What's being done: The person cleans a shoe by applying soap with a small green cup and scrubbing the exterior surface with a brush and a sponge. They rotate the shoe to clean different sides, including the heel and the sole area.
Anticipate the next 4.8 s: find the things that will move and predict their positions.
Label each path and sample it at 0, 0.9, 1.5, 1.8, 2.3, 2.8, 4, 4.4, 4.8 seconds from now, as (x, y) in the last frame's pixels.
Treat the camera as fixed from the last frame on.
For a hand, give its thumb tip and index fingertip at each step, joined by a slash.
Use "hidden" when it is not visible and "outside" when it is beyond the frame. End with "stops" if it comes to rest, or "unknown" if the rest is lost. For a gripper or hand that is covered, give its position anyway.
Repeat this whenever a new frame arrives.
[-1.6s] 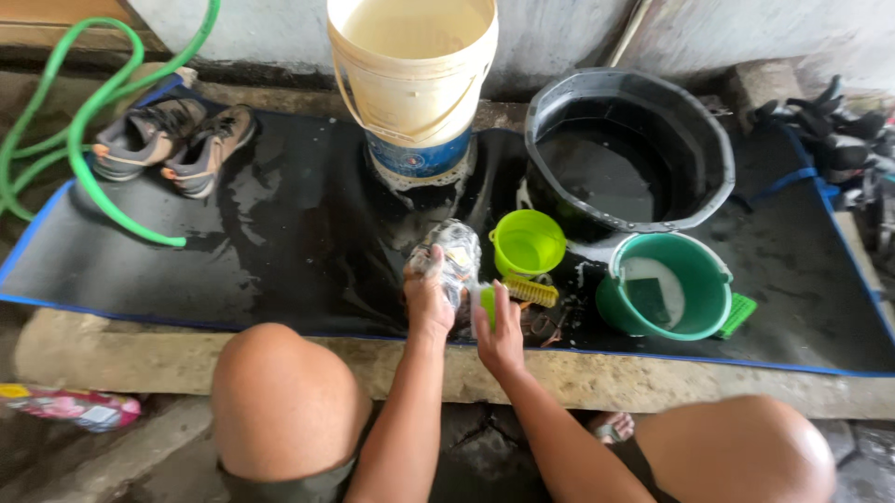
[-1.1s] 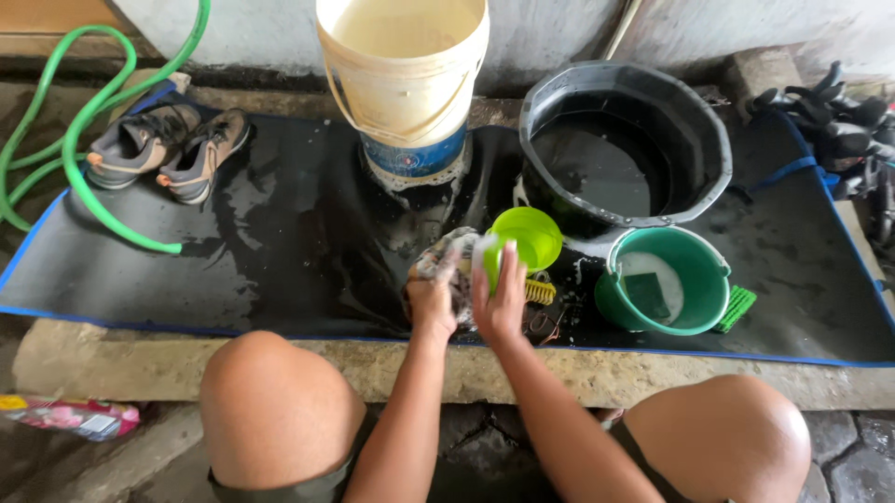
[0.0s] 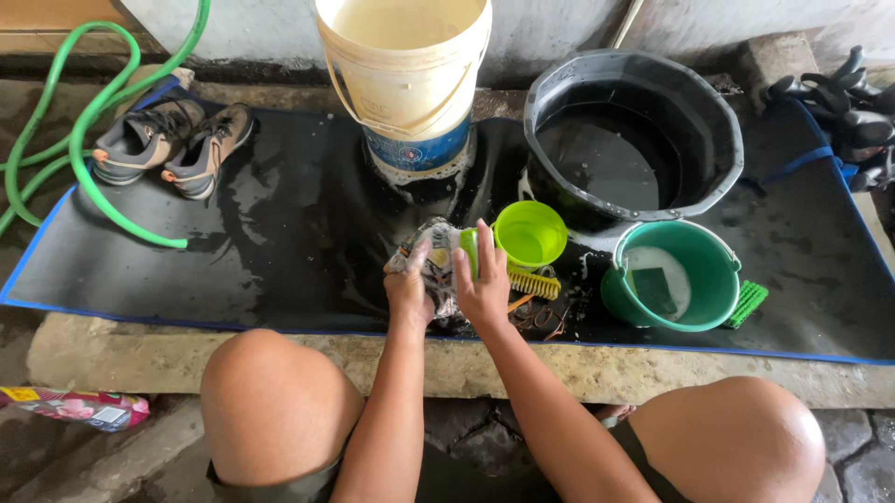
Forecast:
soapy grey and orange shoe: (431, 265) (421, 269) (432, 266) (437, 266) (426, 257) (419, 289) (448, 258) (449, 274) (439, 260)
lime green scrub brush with white bristles: (468, 251) (477, 293) (482, 271) (486, 285) (485, 284) (484, 282) (426, 292) (505, 247) (453, 285)
left hand: (439, 232)/(425, 243) (411, 236)/(404, 242) (433, 233)/(425, 235) (442, 232)/(431, 239) (469, 251)/(459, 273) (422, 269)/(438, 292) (396, 264)/(430, 265) (433, 250)/(468, 258) (399, 252)/(443, 249)
right hand: (461, 251)/(483, 218) (478, 313)/(474, 302) (476, 272)/(492, 254) (491, 274)/(498, 275) (486, 298)/(485, 283) (470, 290)/(493, 261) (424, 313)/(427, 267) (480, 268)/(499, 231) (454, 299)/(458, 256)

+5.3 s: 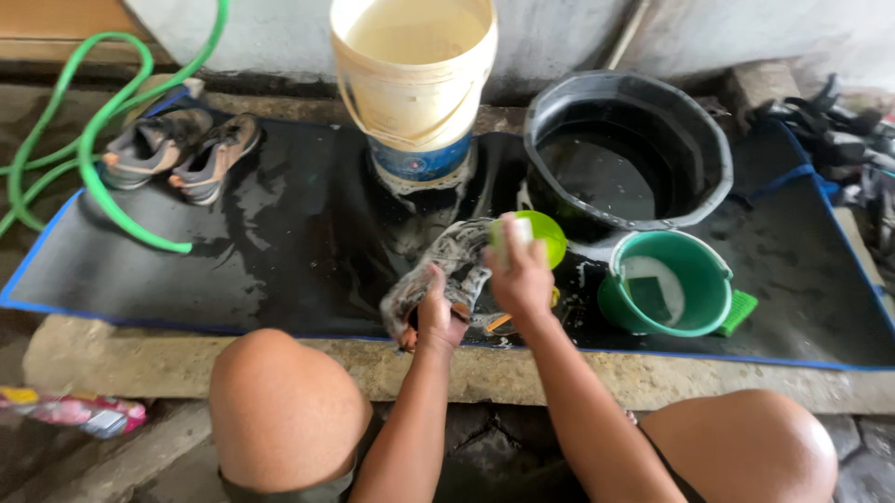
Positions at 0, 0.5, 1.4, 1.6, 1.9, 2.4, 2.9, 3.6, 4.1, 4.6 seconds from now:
soapy grey and orange shoe: (441, 275) (439, 277) (425, 286) (424, 285) (425, 281) (419, 284) (436, 271) (456, 266) (449, 277) (431, 271)
lime green scrub brush with white bristles: (509, 239) (483, 264) (478, 261) (514, 269) (485, 253) (464, 261) (506, 285) (507, 264) (485, 302) (450, 300)
left hand: (432, 266)/(455, 273) (454, 262)/(462, 288) (488, 290)/(469, 275) (475, 285)/(447, 273) (489, 284)/(473, 267) (473, 281)/(454, 270) (448, 257)/(453, 285) (434, 267)/(452, 280) (425, 265)/(443, 270) (406, 261)/(425, 290)
right hand: (488, 253)/(504, 220) (473, 275)/(484, 244) (479, 281)/(478, 245) (512, 282)/(515, 246) (478, 273)/(477, 239) (460, 286)/(460, 252) (498, 286)/(516, 258) (506, 268)/(529, 243) (475, 310)/(499, 282) (437, 318)/(448, 287)

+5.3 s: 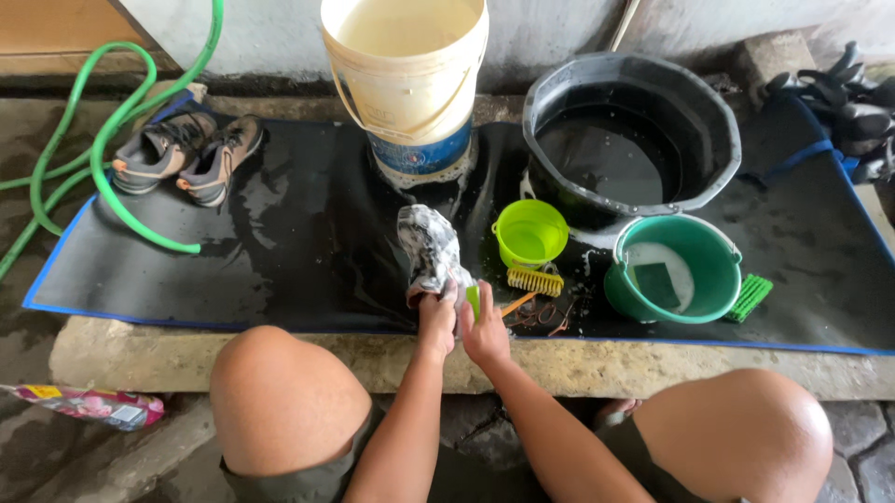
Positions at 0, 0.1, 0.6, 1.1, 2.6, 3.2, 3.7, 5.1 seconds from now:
soapy grey and orange shoe: (431, 254) (427, 253) (433, 259) (443, 248) (438, 256) (426, 259) (419, 268) (460, 244)
lime green scrub brush with white bristles: (471, 298) (477, 290) (474, 288) (466, 262) (482, 290) (456, 291) (465, 298) (501, 245)
left hand: (460, 273)/(453, 279) (452, 271)/(448, 279) (446, 278)/(441, 286) (459, 286)/(469, 295) (457, 275)/(465, 284) (438, 269)/(438, 282) (464, 275)/(468, 288) (479, 254)/(477, 244)
right hand: (464, 302)/(482, 275) (468, 289)/(488, 276) (467, 296)/(480, 274) (460, 262)/(479, 241) (467, 293)/(490, 274) (443, 298)/(467, 276) (451, 304)/(479, 286) (481, 250)/(514, 224)

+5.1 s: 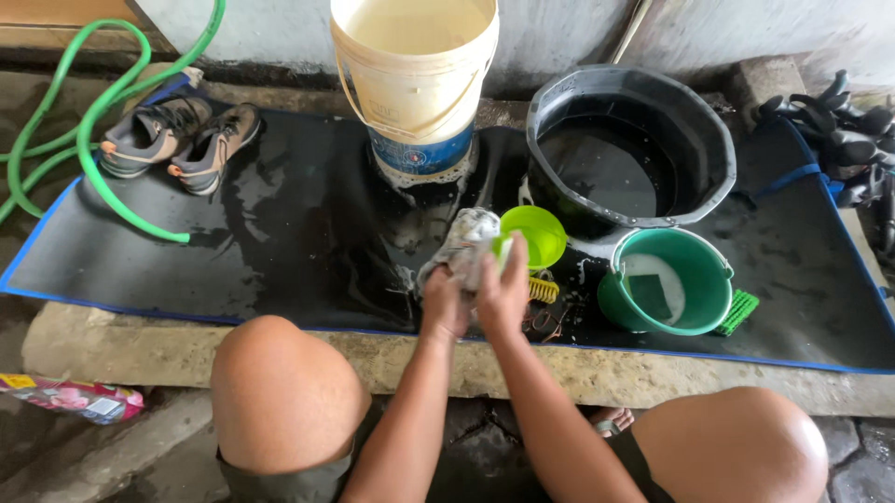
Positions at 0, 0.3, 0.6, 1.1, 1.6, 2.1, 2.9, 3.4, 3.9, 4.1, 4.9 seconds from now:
soapy grey and orange shoe: (461, 251) (467, 264) (412, 276) (430, 277) (428, 280) (433, 278) (439, 276) (438, 279) (435, 280) (436, 281) (446, 294)
lime green scrub brush with white bristles: (503, 254) (521, 267) (478, 310) (510, 302) (495, 276) (498, 281) (527, 291) (509, 301) (498, 296) (493, 287) (461, 271)
left hand: (480, 262)/(478, 252) (491, 275)/(483, 270) (456, 269)/(454, 276) (462, 305)/(464, 281) (470, 310)/(468, 277) (483, 308)/(469, 279) (485, 303)/(490, 295) (475, 313)/(483, 315) (467, 320)/(479, 320) (462, 295)/(458, 285) (451, 280)/(457, 274)
right hand: (484, 258)/(517, 234) (523, 253)/(541, 248) (468, 300)/(474, 294) (507, 310)/(507, 298) (470, 296)/(483, 267) (495, 302)/(497, 286) (528, 282)/(550, 278) (500, 312)/(504, 290) (489, 300)/(501, 278) (489, 285)/(501, 264) (447, 285)/(465, 250)

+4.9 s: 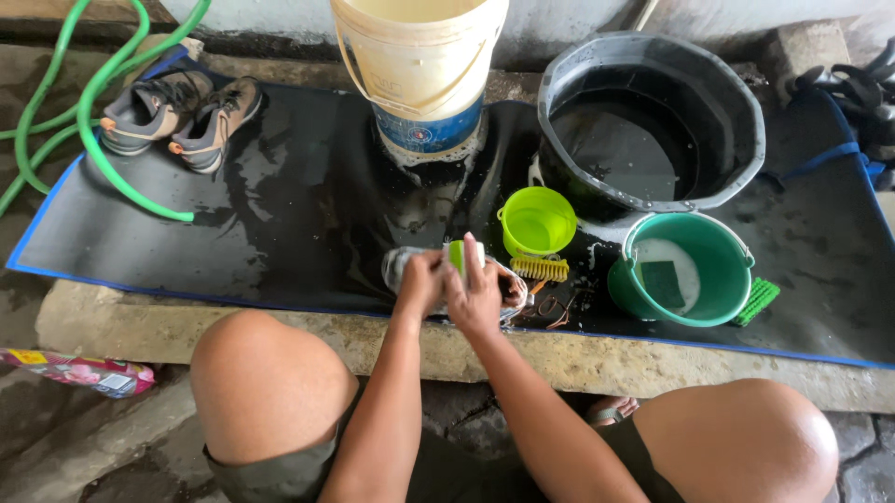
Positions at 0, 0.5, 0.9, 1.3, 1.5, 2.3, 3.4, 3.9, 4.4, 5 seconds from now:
soapy grey and orange shoe: (447, 281) (462, 277) (460, 283) (462, 278) (472, 298) (484, 293) (469, 295) (451, 272) (457, 257) (467, 259)
lime green scrub brush with white bristles: (463, 258) (457, 277) (473, 245) (479, 249) (493, 238) (477, 278) (471, 285) (491, 293) (496, 299) (516, 273)
left hand: (452, 266)/(459, 260) (452, 264)/(457, 256) (456, 255)/(464, 252) (460, 259)/(468, 256) (474, 264)/(478, 258) (483, 288)/(476, 260) (462, 272)/(466, 272) (435, 250)/(402, 246) (434, 251)/(454, 259) (448, 241)/(454, 265)
right hand: (448, 272)/(467, 236) (448, 294)/(464, 260) (467, 260)/(486, 226) (465, 258)/(489, 232) (487, 243)/(505, 220) (472, 304)/(469, 262) (470, 293)/(472, 286) (487, 275)/(477, 283) (486, 277)/(477, 277) (493, 304)/(487, 278)

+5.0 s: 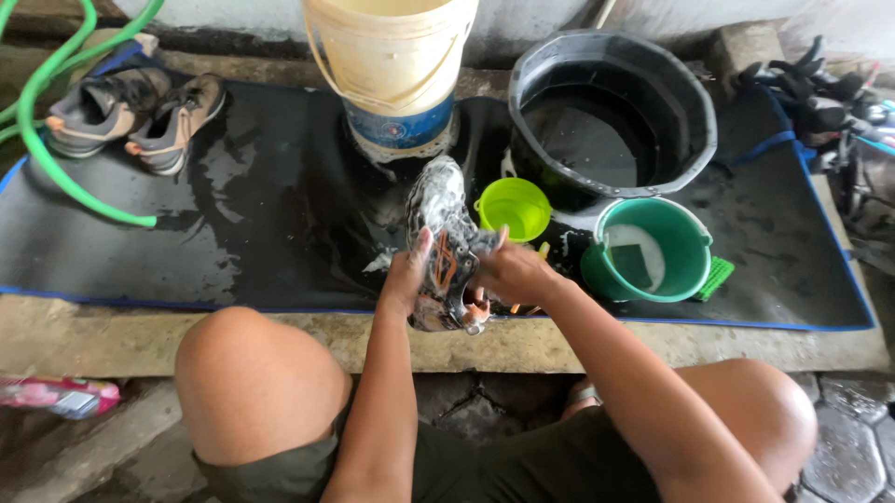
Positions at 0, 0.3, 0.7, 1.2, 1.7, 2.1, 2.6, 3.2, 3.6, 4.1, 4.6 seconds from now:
soapy grey and orange shoe: (446, 246) (452, 251) (444, 248) (447, 251) (468, 229) (470, 228) (464, 226) (436, 245) (455, 235) (443, 231) (453, 229)
lime green scrub brush with white bristles: (493, 257) (503, 243) (493, 269) (492, 260) (623, 243) (623, 265) (515, 243) (485, 268) hidden hidden hidden
left hand: (427, 228)/(433, 253) (437, 219)/(440, 254) (427, 212)/(436, 250) (432, 213)/(437, 245) (417, 201)/(466, 206) (430, 223)/(466, 222) (424, 199)/(468, 210) (398, 209)/(422, 243) (417, 223)/(431, 229) (411, 188)/(423, 207) (434, 186)/(444, 214)
right hand: (473, 289)/(464, 266) (502, 274)/(490, 261) (494, 298)/(478, 276) (489, 282)/(477, 273) (639, 244)/(640, 244) (590, 270)/(599, 271) (523, 252)/(516, 231) (481, 285)/(476, 249) (480, 259)/(476, 254) (464, 263)/(453, 261) (457, 231)/(461, 231)

